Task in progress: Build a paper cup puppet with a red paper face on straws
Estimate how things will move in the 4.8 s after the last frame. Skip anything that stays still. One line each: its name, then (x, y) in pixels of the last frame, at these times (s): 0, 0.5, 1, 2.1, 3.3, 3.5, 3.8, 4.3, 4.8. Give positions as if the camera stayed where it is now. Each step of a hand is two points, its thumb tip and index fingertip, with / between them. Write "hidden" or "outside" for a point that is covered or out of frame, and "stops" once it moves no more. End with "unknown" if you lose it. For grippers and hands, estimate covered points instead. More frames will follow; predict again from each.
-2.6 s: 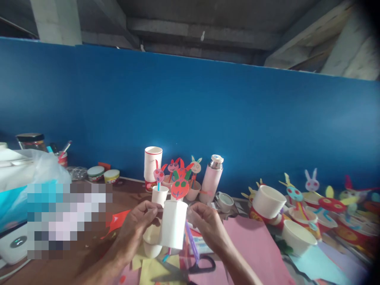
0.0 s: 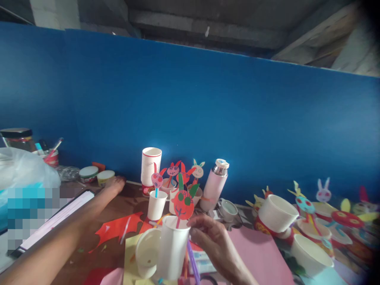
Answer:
paper cup puppet with red face and green ears: (175, 238) (173, 240) (161, 244) (160, 252) (162, 271) (162, 273) (160, 279) (164, 278) outside
right hand: (191, 230)/(188, 230) (190, 230)/(187, 229) (186, 231)/(184, 233) (185, 234)/(183, 235) (186, 240)/(184, 240) (186, 240)/(184, 241) (186, 241)/(183, 243) (193, 240)/(190, 238) outside

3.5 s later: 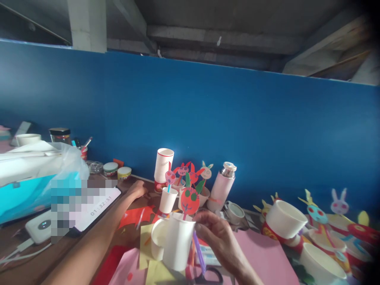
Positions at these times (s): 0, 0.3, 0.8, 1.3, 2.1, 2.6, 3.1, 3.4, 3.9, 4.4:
paper cup puppet with red face and green ears: (180, 234) (179, 237) (183, 235) (158, 280) (164, 266) (164, 266) (168, 270) stops
small pink paper circle: hidden hidden hidden hidden (162, 210) (164, 216) (167, 223) (176, 229) (179, 233) (171, 240)
left hand: (148, 188)/(147, 187) (143, 191)/(142, 190) (145, 191)/(144, 190) (150, 204)/(147, 208) (166, 206)/(161, 208) (168, 216)/(165, 217) (169, 220)/(168, 223) (176, 225)/(172, 228) (178, 224)/(175, 246) (176, 237)/(166, 247)
right hand: (196, 224)/(193, 226) (195, 224)/(192, 227) (202, 223)/(199, 223) (181, 277)/(173, 273) (185, 270)/(176, 258) (190, 261)/(180, 253) (201, 227)/(195, 231) (185, 235)/(183, 237) (192, 243)/(183, 241) (190, 228)/(185, 229)

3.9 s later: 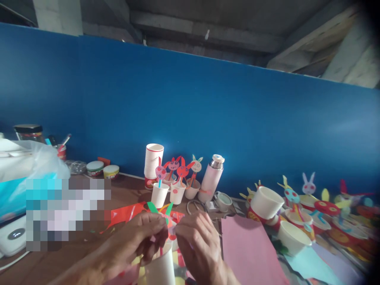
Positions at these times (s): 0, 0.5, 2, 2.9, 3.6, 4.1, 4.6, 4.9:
paper cup puppet with red face and green ears: (160, 262) (160, 262) (160, 262) (161, 264) (173, 246) (177, 229) (166, 240) (166, 254)
small pink paper circle: (169, 225) (162, 233) (188, 210) hidden hidden hidden hidden hidden
left hand: (168, 216)/(166, 238) (167, 229)/(157, 240) unknown
right hand: (183, 233)/(173, 232) (180, 219)/(175, 221) (189, 209)/(188, 217) (175, 235)/(175, 241) (181, 215)/(181, 222) (191, 206)/(188, 211) (180, 221)/(175, 226) (175, 226)/(171, 231)

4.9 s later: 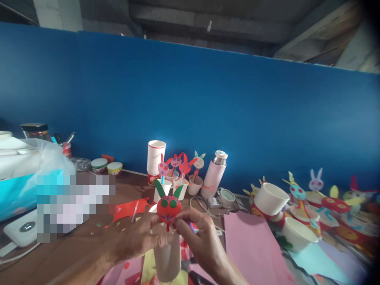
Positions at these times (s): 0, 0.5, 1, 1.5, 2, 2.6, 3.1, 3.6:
paper cup puppet with red face and green ears: (167, 249) (162, 238) (161, 234) (160, 236) (161, 239) (162, 241) (165, 245) (160, 251)
small pink paper circle: hidden (194, 202) (186, 210) (182, 213) (180, 211) (177, 211) (182, 208) (179, 210)
left hand: (175, 236)/(182, 224) (171, 211)/(174, 222) (165, 208)/(170, 212) (169, 210)/(172, 218) (169, 208)/(173, 215) (170, 209)/(168, 219) (176, 219)/(174, 220) (170, 221)/(170, 217)
right hand: (177, 221)/(174, 226) (196, 200)/(191, 206) (187, 207)/(188, 215) (183, 211)/(186, 211) (185, 209)/(182, 208) (181, 210)/(181, 212) (185, 208)/(184, 205) (178, 216)/(181, 204)

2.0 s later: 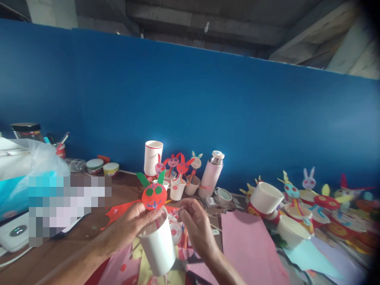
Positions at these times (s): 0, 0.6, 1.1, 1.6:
paper cup puppet with red face and green ears: (158, 240) (159, 242) (162, 246) (158, 252)
left hand: (167, 208)/(170, 216) (167, 210)/(165, 220) (173, 219)/(172, 220) (168, 222)/(168, 218)
right hand: (182, 209)/(179, 208) (178, 211)/(178, 213) (182, 208)/(181, 205) (175, 217)/(179, 204)

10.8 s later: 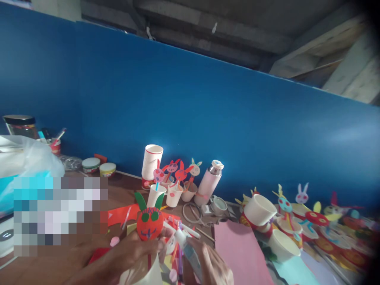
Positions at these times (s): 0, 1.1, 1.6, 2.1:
glue bottle with blue label: (189, 250) (192, 238) (183, 244) (185, 241)

